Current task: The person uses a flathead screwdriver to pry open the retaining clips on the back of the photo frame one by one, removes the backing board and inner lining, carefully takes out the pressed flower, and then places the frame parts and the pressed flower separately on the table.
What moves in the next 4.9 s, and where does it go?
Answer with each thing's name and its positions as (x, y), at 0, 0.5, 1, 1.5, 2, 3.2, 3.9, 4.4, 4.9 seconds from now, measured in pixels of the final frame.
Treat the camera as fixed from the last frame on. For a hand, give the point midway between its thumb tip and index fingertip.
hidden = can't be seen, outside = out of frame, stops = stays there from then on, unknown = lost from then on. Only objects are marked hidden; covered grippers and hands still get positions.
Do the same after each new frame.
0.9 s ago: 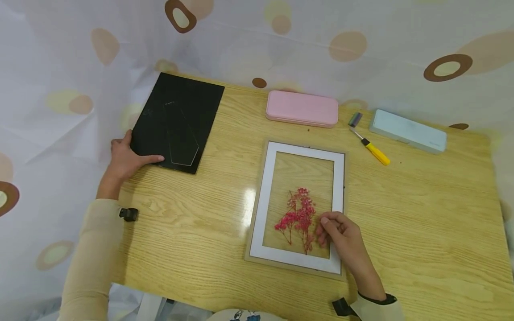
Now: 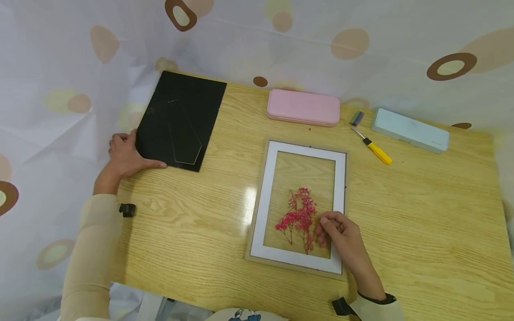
white mat liner: (302, 202) (302, 202) (302, 202) (302, 202) (301, 202) (309, 202) (309, 200) (290, 189) (262, 171)
left hand: (160, 146) (161, 147) (167, 146) (239, 186) (267, 207) (274, 219) (273, 224) (251, 210) (226, 198)
right hand: (323, 217) (324, 218) (329, 220) (342, 221) (343, 221) (350, 222) (355, 221) stops

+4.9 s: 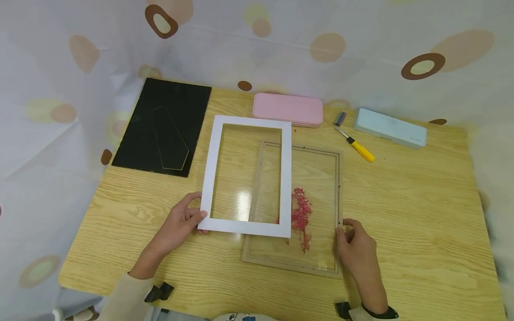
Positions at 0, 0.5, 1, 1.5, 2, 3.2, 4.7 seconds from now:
white mat liner: (250, 173) (239, 171) (235, 171) stops
wooden photo frame: (295, 206) (311, 211) (322, 215) (323, 215) (323, 215) (322, 214) (319, 211)
large pink pressed flower sprig: (303, 216) (303, 216) (303, 216) (303, 216) (303, 216) (303, 216) (333, 211)
clear plastic pane: (295, 206) (311, 211) (322, 215) (323, 215) (323, 215) (322, 214) (319, 211)
left hand: (214, 202) (204, 198) (202, 196) (202, 194) (203, 199) (212, 203) unknown
right hand: (343, 222) (357, 227) (369, 233) (370, 234) (370, 234) (368, 232) (333, 252)

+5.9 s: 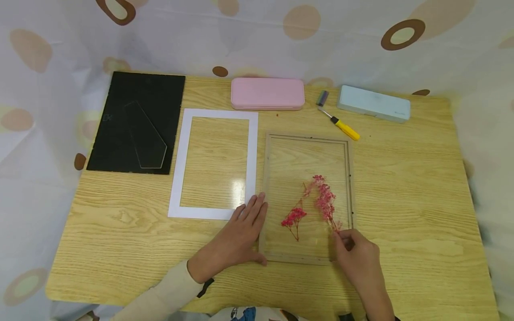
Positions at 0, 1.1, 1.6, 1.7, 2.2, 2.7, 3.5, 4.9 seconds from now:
large pink pressed flower sprig: (326, 202) (362, 145) (362, 126) (360, 125) (355, 121) stops
right hand: (337, 234) (376, 175) (381, 152) (381, 149) (377, 140) (377, 139) (380, 137) (312, 193)

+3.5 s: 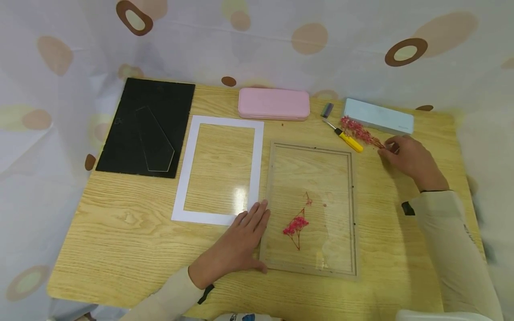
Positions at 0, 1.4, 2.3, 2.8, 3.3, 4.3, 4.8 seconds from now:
small pink pressed flower sprig: (296, 225) (296, 225) (297, 225) (296, 224) (298, 223) (298, 214) (307, 198)
right hand: (383, 148) (315, 201) (314, 202) (306, 213) (314, 212) (317, 209) (327, 198)

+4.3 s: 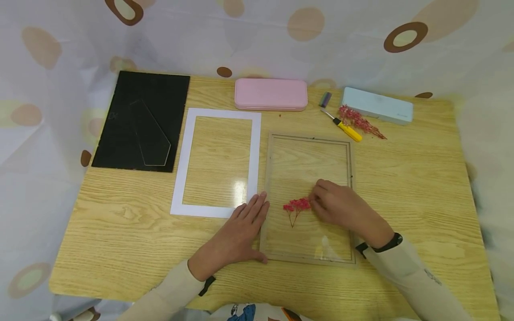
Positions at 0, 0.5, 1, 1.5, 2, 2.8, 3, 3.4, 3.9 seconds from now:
small pink pressed flower sprig: (297, 206) (305, 190) (327, 165) (354, 125) (357, 116) stops
right hand: (316, 200) (326, 189) (347, 169) (367, 136) (373, 127) (374, 126) (380, 124) (386, 148) (357, 198)

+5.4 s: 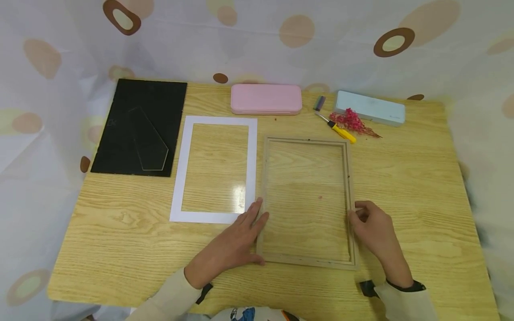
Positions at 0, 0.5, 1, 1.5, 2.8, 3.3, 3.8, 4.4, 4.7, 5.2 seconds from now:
left hand: (273, 235) (272, 234) (273, 229) (268, 217) (271, 221) (267, 218) (269, 225) (272, 228) (270, 227) (268, 226)

